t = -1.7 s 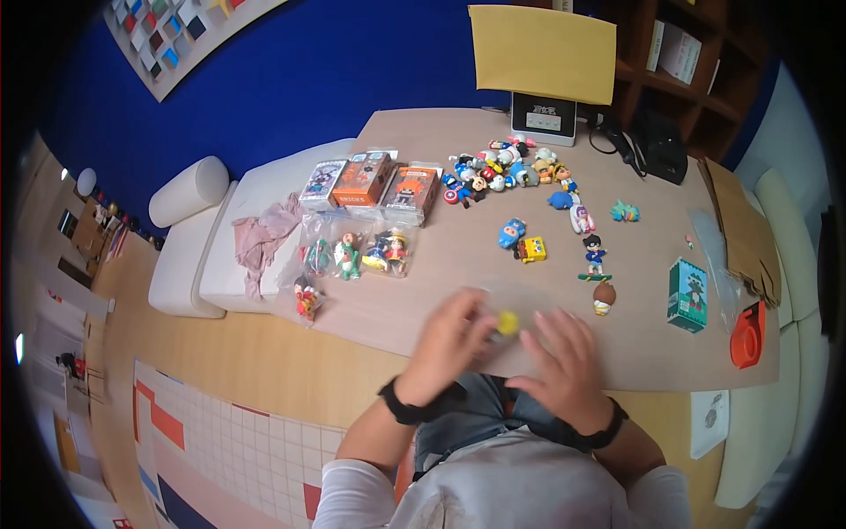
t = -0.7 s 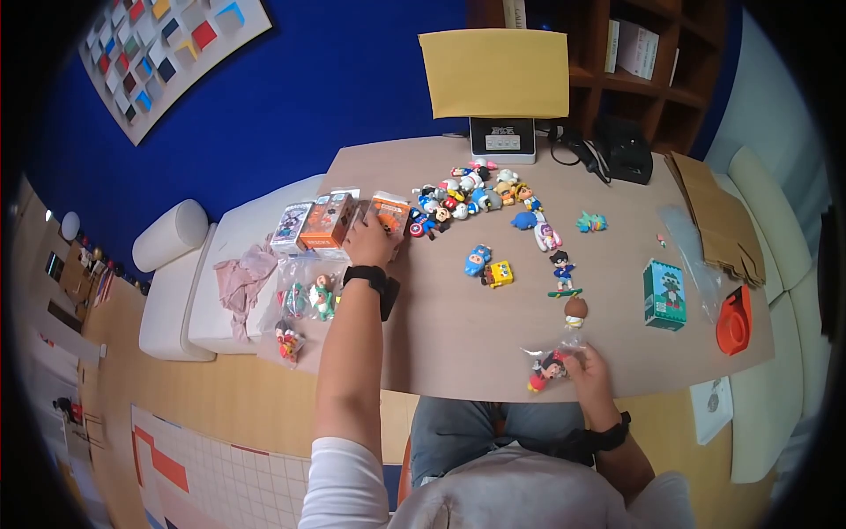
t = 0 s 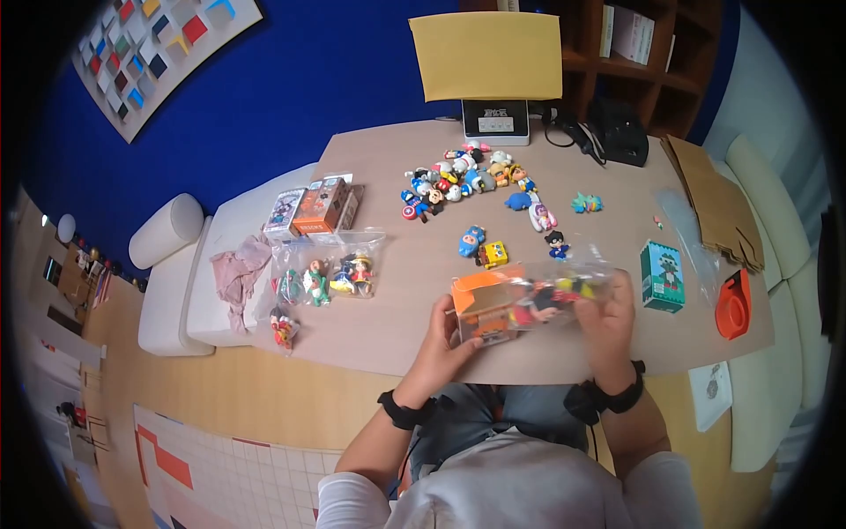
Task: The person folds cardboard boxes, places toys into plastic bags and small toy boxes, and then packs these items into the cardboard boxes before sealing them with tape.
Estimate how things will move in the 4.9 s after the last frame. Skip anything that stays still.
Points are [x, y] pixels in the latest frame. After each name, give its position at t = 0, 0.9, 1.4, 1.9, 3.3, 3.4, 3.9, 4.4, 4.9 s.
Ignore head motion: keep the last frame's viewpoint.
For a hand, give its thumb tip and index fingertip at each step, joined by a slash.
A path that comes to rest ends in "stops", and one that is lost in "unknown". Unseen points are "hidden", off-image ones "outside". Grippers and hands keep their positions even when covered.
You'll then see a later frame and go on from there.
bagged red, black and yellow figurine: [555, 296] [480, 324] [491, 330] hidden hidden hidden hidden hidden hidden
orange Bricks toy box: [488, 312] [476, 316] [483, 320] [489, 325] [676, 258] stops
orange and gray toy box: [322, 205] [322, 205] [322, 205] [322, 205] [319, 202] [322, 200] [354, 188] [490, 328] [485, 324]
left hand: [482, 340]/[459, 293] [482, 359]/[466, 313] [476, 319]/[470, 289] [470, 343]/[477, 334] [336, 217]/[318, 201] [324, 208]/[304, 201] [352, 208]/[327, 190] [485, 371]/[468, 336] [481, 359]/[485, 349]
right hand: [571, 302]/[583, 270] [491, 351]/[485, 326] [502, 347]/[503, 315] [510, 329]/[504, 309] [700, 269]/[711, 258] [696, 282]/[708, 269] [649, 314]/[658, 294] [511, 349]/[506, 314] [511, 356]/[498, 329]

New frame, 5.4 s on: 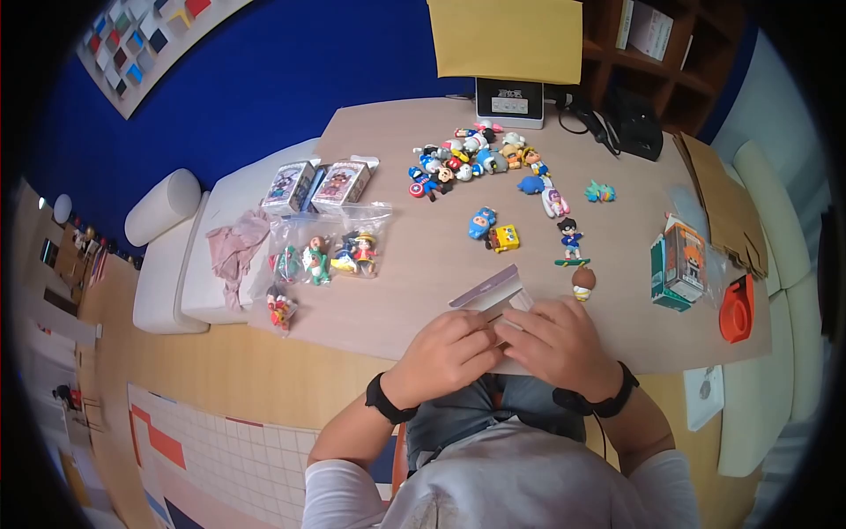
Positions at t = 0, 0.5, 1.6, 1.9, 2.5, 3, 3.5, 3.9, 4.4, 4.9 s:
orange and gray toy box: [497, 307] [522, 306] [529, 315] [530, 316] [531, 317] [539, 329] [541, 317] [526, 307] [514, 316] [516, 323]
bagged straw-hat figurine: [356, 251] [356, 251] [356, 251] [365, 250] [375, 277] [570, 302] [552, 320] [546, 320] [523, 323] hidden
left hand: [490, 357]/[492, 349] [509, 357]/[517, 339] [396, 232]/[389, 220] [370, 228]/[354, 209] [364, 263]/[358, 263] [528, 286]/[512, 283] [507, 324]/[513, 314] [532, 365]/[542, 334] [457, 314]/[444, 275] [487, 321]/[494, 309]
right hand: [518, 348]/[509, 329] [521, 344]/[521, 322] [547, 341]/[562, 298] [547, 340]/[561, 298] [547, 341]/[559, 296] [545, 340]/[561, 293] [541, 343]/[556, 297] [545, 340]/[555, 291] [543, 310]/[536, 280] [539, 335]/[527, 317]

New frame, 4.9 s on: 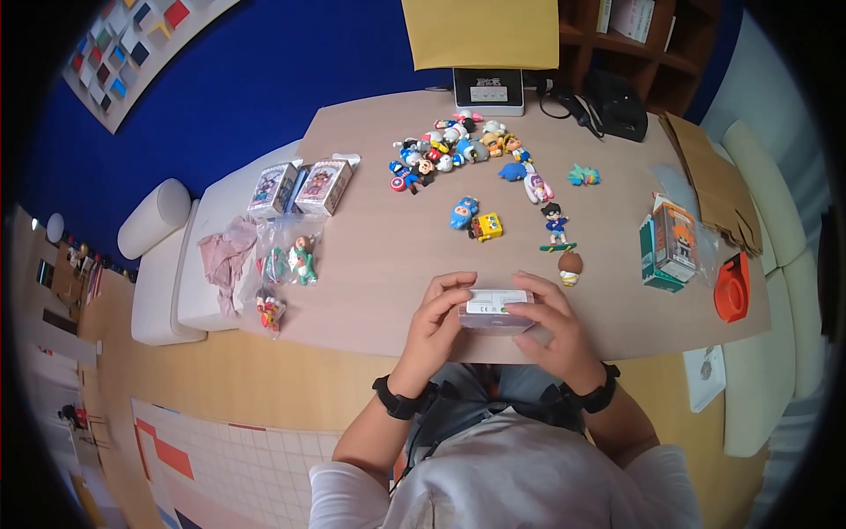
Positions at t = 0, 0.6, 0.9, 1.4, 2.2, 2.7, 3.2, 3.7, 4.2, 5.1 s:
orange and gray toy box: [497, 311] [490, 299] [529, 287] [638, 242] [644, 253] stops
bagged red figurine: [270, 311] [270, 311] [270, 311] [270, 311] [351, 313] [488, 338] [570, 314] [581, 318] [553, 257] [482, 309]
white and brown Bricks box: [324, 185] [324, 185] [324, 185] [324, 185] [324, 185] [324, 185] [323, 183] [353, 184] [484, 289] [493, 293]
left hand: [469, 310]/[476, 297] [470, 321]/[457, 297] [499, 317]/[473, 268] [321, 287]/[294, 269] [341, 314]/[327, 312] [479, 339]/[472, 331] [346, 175]/[334, 162] [358, 196]/[333, 181] [475, 321]/[455, 270] [483, 344]/[471, 295]
right hand: [523, 322]/[509, 304] [511, 342]/[522, 291] [536, 328]/[553, 283] [639, 269]/[657, 241] [491, 349]/[479, 308] [481, 348]/[480, 296] [583, 312]/[591, 305] [595, 320]/[603, 313] [567, 265]/[582, 250] [517, 343]/[511, 333]

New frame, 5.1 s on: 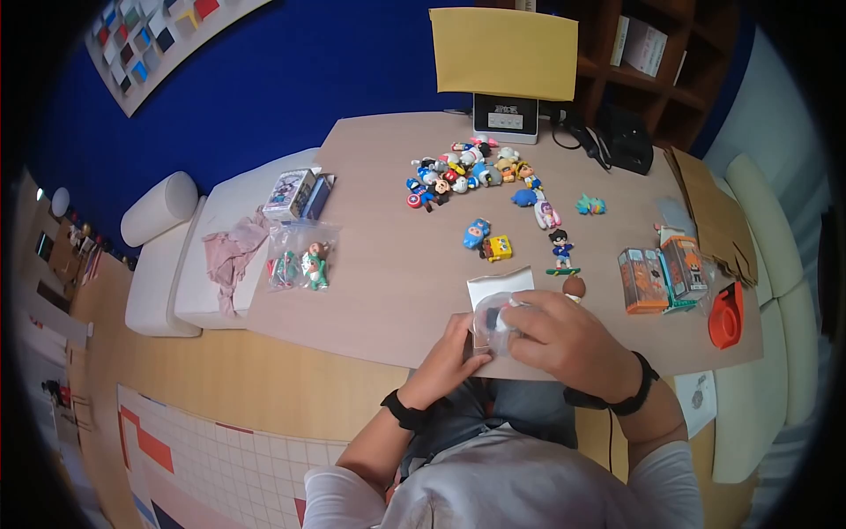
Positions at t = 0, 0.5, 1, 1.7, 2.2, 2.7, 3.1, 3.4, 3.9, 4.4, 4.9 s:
bagged red figurine: [497, 321] [497, 315] [499, 323] [506, 328] [515, 332] hidden hidden hidden hidden hidden hidden
white and brown Bricks box: [500, 311] [498, 314] [501, 314] [511, 323] [515, 325] [514, 325] [505, 323] [534, 341] [567, 331] [657, 269] [659, 269]
left hand: [489, 357]/[482, 311] [486, 358]/[481, 310] [488, 357]/[482, 309] [499, 363]/[497, 337] [488, 352]/[479, 333] [495, 349]/[494, 334] [493, 336]/[483, 329] [503, 346]/[495, 344] [509, 355]/[501, 312] [421, 337]/[417, 308] [292, 211]/[263, 200]
right hand: [527, 354]/[523, 344] [535, 346]/[534, 339] [540, 345]/[527, 339] [516, 375]/[515, 340] [538, 327]/[535, 296] [540, 344]/[532, 332] [507, 377]/[525, 325] [528, 379]/[527, 349] [560, 369]/[567, 336] [652, 288]/[667, 265] [629, 334]/[639, 311]

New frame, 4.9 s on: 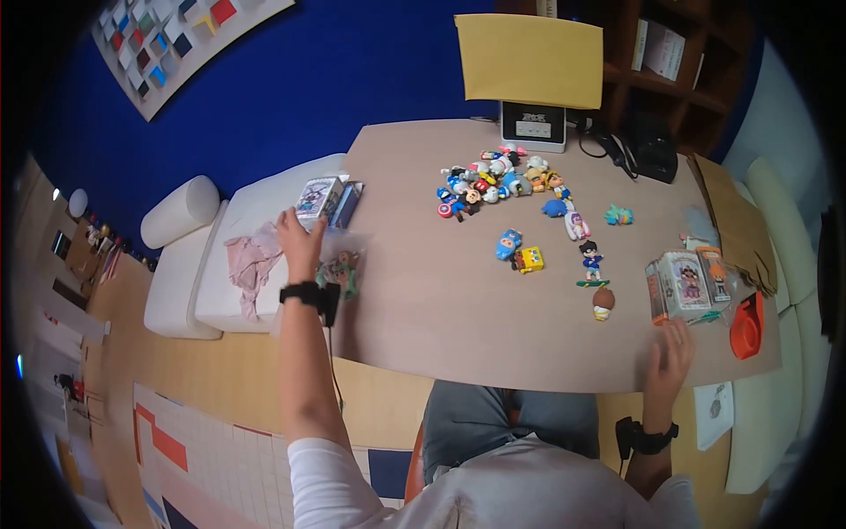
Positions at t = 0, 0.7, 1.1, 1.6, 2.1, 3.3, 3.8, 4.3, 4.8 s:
white and gray Bricks box: [317, 200] [488, 276] [512, 358] [541, 352] [555, 354] [550, 353] [550, 353] [557, 363] [559, 369]
bagged green and white figurine: [345, 271] [345, 271] [345, 271] [345, 271] [345, 271] [346, 274] [425, 251] [571, 352] [561, 359]
left hand: [320, 220]/[290, 208] [470, 341]/[443, 293] [500, 374]/[471, 332] [504, 351]/[509, 332] [509, 351]/[515, 343] [344, 248]/[314, 228] [411, 255]/[405, 245] [550, 358]/[558, 349] [532, 366]/[537, 356]
right hand: [656, 347]/[667, 324] [557, 358]/[582, 308] [540, 379]/[555, 312] [546, 377]/[557, 357] [589, 346]/[591, 339] [554, 381]/[569, 335] [555, 380]/[570, 332] [558, 380]/[578, 331] [551, 386]/[564, 334]

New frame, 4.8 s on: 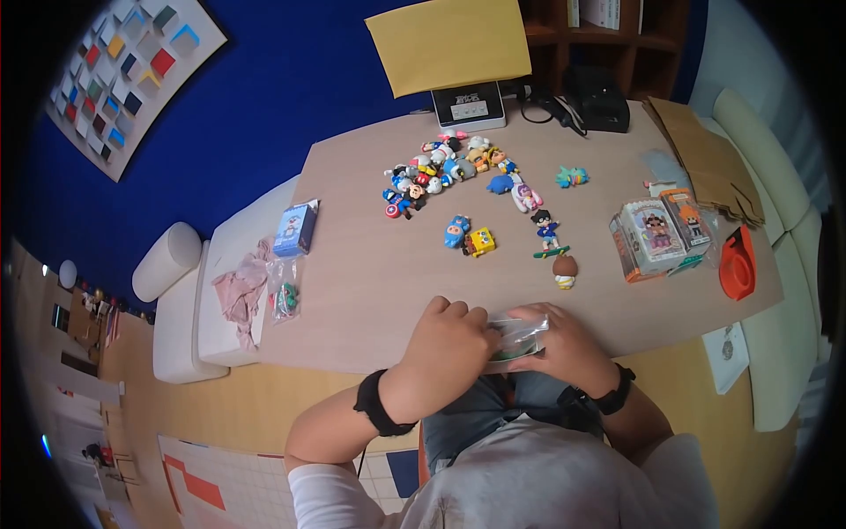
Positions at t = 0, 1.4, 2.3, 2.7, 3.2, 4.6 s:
white and gray Bricks box: [516, 349] [482, 344] [474, 333] [474, 326] [595, 265] [572, 270]
bagged green and white figurine: [516, 339] [486, 354] hidden hidden hidden hidden
bagged green and red figurine: [284, 299] [284, 299] [284, 299] [284, 299] [284, 299] [431, 358]
left hand: [483, 351]/[486, 340] [462, 343]/[458, 312] [471, 357]/[470, 346] [468, 344]/[451, 328] [448, 350]/[434, 322] [467, 364]/[455, 338]
right hand: [511, 368]/[513, 313] [519, 330]/[506, 305] [512, 350]/[498, 332] [492, 384]/[496, 325] [600, 303]/[618, 259] [475, 352]/[471, 313]

